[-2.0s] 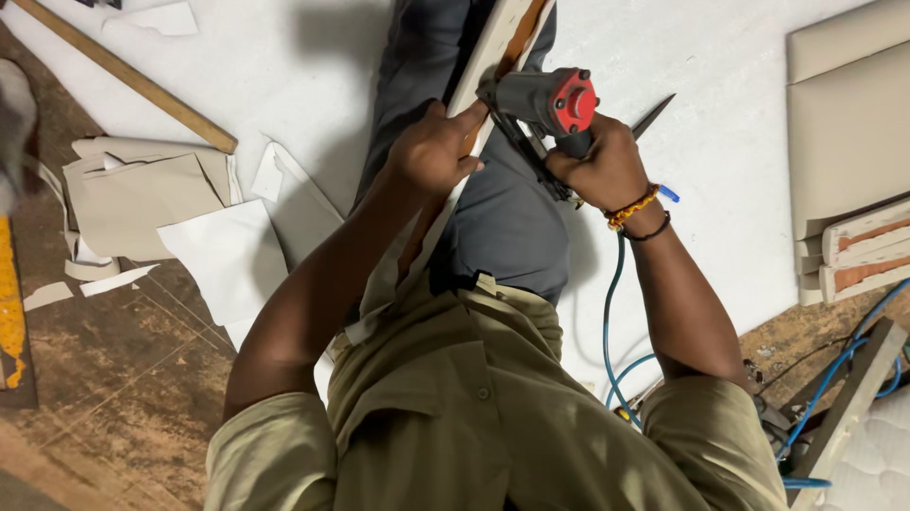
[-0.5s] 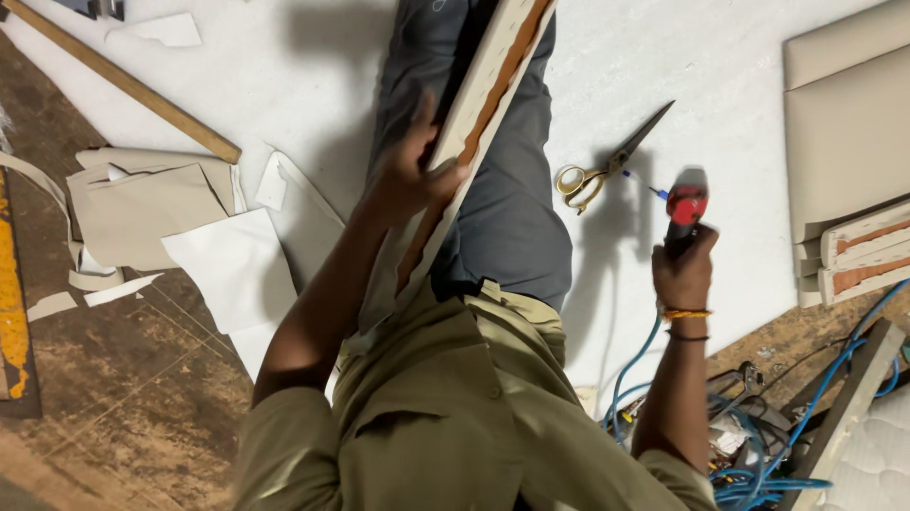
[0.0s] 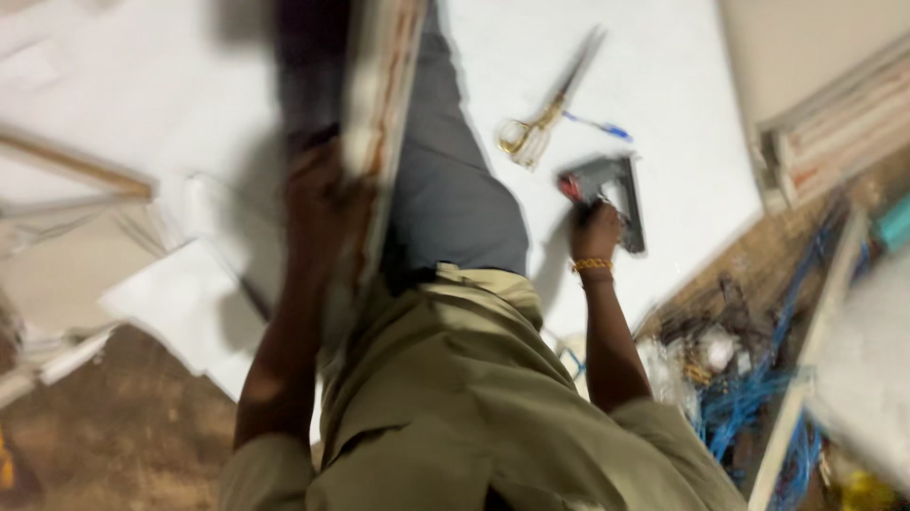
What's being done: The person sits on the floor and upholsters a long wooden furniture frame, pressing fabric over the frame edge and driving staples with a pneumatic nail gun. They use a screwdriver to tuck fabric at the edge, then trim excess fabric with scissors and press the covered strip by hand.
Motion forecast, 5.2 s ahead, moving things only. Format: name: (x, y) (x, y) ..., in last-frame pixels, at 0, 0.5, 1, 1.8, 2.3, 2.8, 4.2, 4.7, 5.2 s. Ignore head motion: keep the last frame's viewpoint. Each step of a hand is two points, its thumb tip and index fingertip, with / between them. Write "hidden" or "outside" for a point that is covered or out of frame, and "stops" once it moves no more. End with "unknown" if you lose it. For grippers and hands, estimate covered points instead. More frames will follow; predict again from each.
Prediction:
long wooden frame covered in beige fabric: (373, 149) (279, 161) (280, 132) (292, 134) (293, 146) (332, 146) (341, 111) (369, 127) (372, 136)
long screwdriver with black and yellow handle: hidden (726, 348) (726, 348) (726, 348) (685, 348) (717, 369) (571, 247) (434, 258) (368, 239)
left hand: (370, 185)/(355, 154) (249, 133)/(238, 141) (252, 116)/(230, 137) (272, 131)/(263, 144) (264, 139)/(266, 142) (295, 148)/(269, 106) (257, 98)/(259, 96) (360, 151)/(336, 120) (368, 153)/(354, 129)
right hand: (580, 195)/(591, 200) (516, 246)/(526, 224) (630, 322)/(644, 319) (623, 320)/(631, 316) (615, 324)/(602, 323) (638, 353)/(624, 359) (549, 253)/(553, 226) (496, 251)/(495, 215) (467, 248)/(457, 218)

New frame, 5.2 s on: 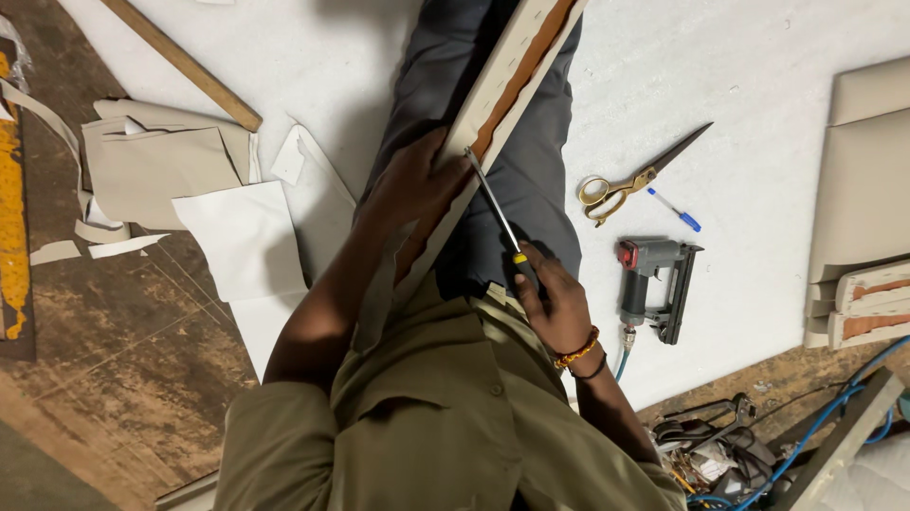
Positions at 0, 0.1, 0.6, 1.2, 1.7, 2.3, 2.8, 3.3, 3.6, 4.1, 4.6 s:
long screwdriver with black and yellow handle: (512, 238) (512, 239) (518, 242) (520, 242) (505, 243) (496, 244) (501, 247) (497, 242) (497, 241) stops
left hand: (466, 159)/(459, 134) (468, 161)/(459, 136) (472, 164)/(460, 140) (486, 162)/(460, 149) (485, 162)/(459, 143) (480, 157)/(458, 144) (478, 163)/(454, 149) (470, 155)/(454, 146) (451, 155)/(448, 143) stops
right hand: (521, 277)/(523, 246) (522, 278)/(524, 247) (530, 283)/(530, 250) (539, 289)/(535, 244) (515, 282)/(518, 246) (501, 276)/(506, 248) (513, 282)/(519, 249) (508, 273)/(515, 245) (510, 275)/(515, 246) (521, 261)/(511, 239) (511, 260)/(491, 260)

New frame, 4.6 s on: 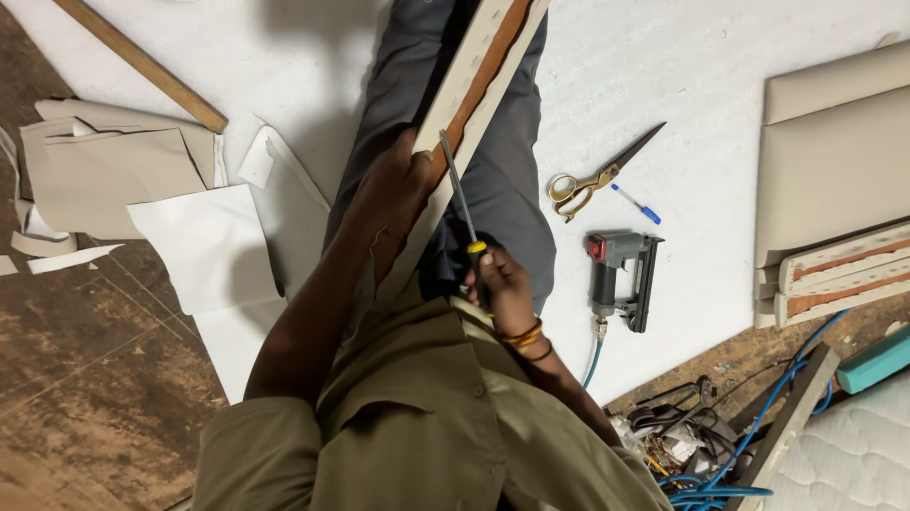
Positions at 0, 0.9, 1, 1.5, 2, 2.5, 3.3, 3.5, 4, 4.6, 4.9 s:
long wooden frame covered in beige fabric: (448, 139) (464, 129) (465, 125) (469, 134) (470, 119) (475, 119) (477, 125) (484, 125) (472, 126) (462, 130) (452, 134)
long screwdriver with black and yellow handle: (471, 231) (587, 113) (583, 110) (552, 81) stops
left hand: (421, 156)/(417, 139) (441, 203)/(424, 131) (444, 204)/(434, 137) (445, 223)/(436, 139) (459, 168)/(456, 108) (472, 142)/(481, 103) (466, 200)/(465, 153) (474, 204)/(454, 135) (464, 198)/(453, 123) (417, 188)/(430, 146) (399, 170)/(426, 127)
right hand: (488, 256)/(467, 258) (566, 129)/(589, 118) (569, 124)/(591, 114) (526, 130)/(525, 121) (494, 134)/(509, 97) (487, 139)/(501, 103) (533, 147)/(530, 86) (554, 75)/(518, 26) (515, 168)/(516, 144) (458, 176)/(479, 133) (426, 222)/(468, 133)

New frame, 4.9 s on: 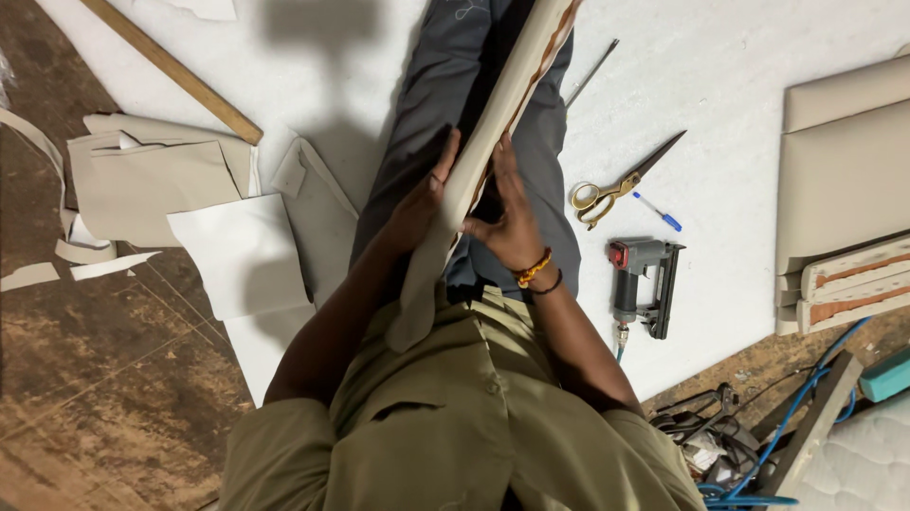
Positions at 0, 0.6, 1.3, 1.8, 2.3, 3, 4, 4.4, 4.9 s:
long wooden frame covered in beige fabric: (481, 145) (472, 154) (479, 144) (490, 141) (484, 152) (484, 132) (493, 120) (500, 124) (497, 129)
left hand: (431, 180)/(455, 138) (437, 182)/(455, 139) (466, 204)/(469, 140) (473, 205)/(476, 140) (483, 208)/(467, 118) (475, 205)/(489, 132) (498, 104)/(498, 58) (488, 117)/(496, 84) (494, 180)/(476, 117)
right hand: (453, 230)/(497, 143) (456, 223)/(488, 147) (466, 212)/(487, 154) (522, 123)/(493, 141) (521, 121)/(494, 136) (513, 115)/(489, 137) (515, 123)/(491, 126) (523, 125)/(493, 149) (528, 126)/(503, 146)

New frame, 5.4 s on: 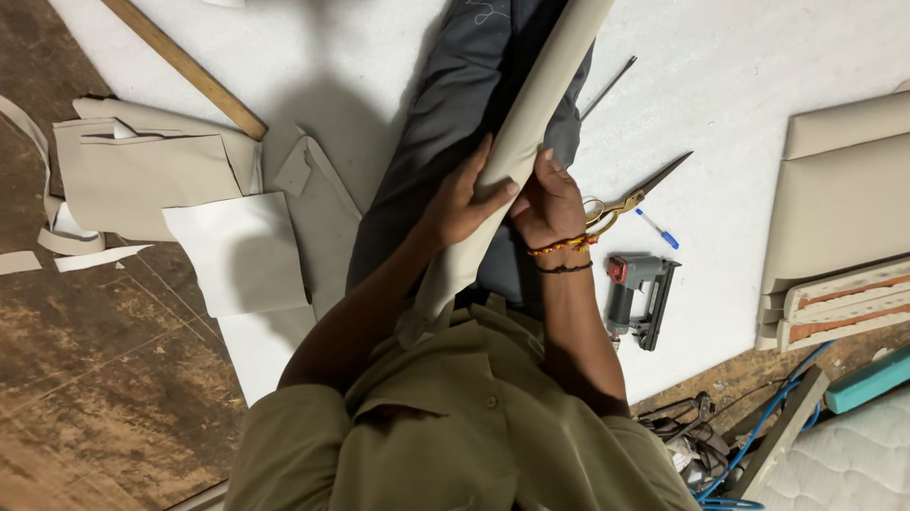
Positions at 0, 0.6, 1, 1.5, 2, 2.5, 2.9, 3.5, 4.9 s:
long wooden frame covered in beige fabric: (515, 149) (514, 146) (510, 144) (516, 137) (520, 137) (514, 147) (513, 154) (499, 151) (485, 141)
left hand: (513, 189)/(494, 133) (525, 180)/(498, 123) (518, 190)/(487, 123) (518, 149)/(516, 132) (503, 125)/(500, 132) (492, 238)/(484, 146) (487, 236)/(489, 149) (478, 229)/(487, 149) (475, 215)/(494, 151)
right hand: (549, 151)/(526, 144) (542, 142)/(519, 149) (534, 142)/(519, 147) (560, 135)/(552, 126) (535, 151)/(533, 136) (541, 168)/(513, 166) (535, 168)/(509, 168) (521, 162)/(500, 163) (642, 244)/(648, 259)

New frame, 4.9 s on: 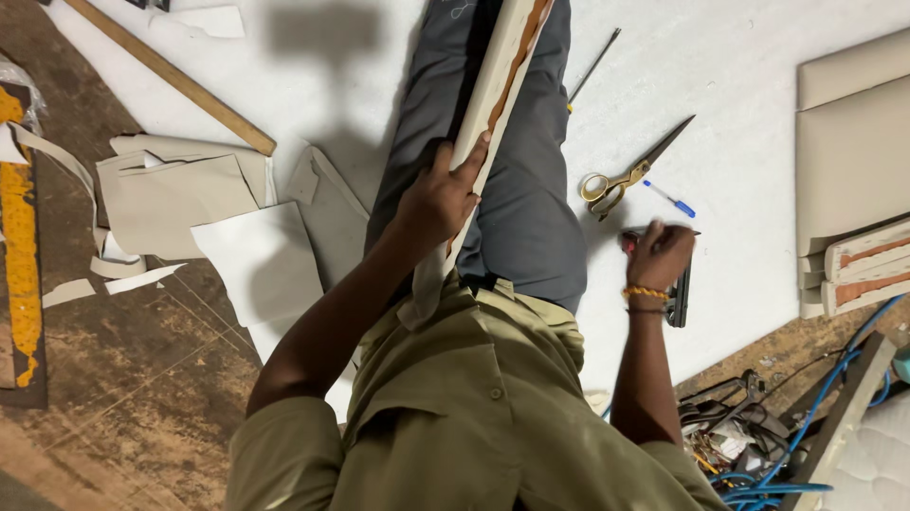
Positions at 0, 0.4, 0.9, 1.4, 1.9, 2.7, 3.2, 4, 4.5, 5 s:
long wooden frame covered in beige fabric: (476, 128) (479, 132) (481, 127) (477, 131) (490, 116) (490, 135) (491, 163) outside outside (596, 13)
grey and red pneumatic staple gun: (665, 270) (660, 267) (604, 179) (532, 158) (650, 188) (635, 263) (637, 274) stops
left hand: (476, 202)/(485, 136) (477, 201)/(484, 134) (477, 197)/(488, 136) (479, 198)/(485, 149) (484, 198)/(486, 125) (471, 169)/(463, 121) (474, 254)/(460, 171) (644, 61)/outside unknown
right hand: (656, 216)/(664, 231) (626, 258)/(653, 262) (609, 214)/(611, 186) (555, 189)/(556, 160) (647, 218)/(672, 178) (611, 277)/(632, 271) (597, 229)/(606, 218) (610, 154)/(725, 79) (577, 101)/outside (515, 129)/(584, 74)

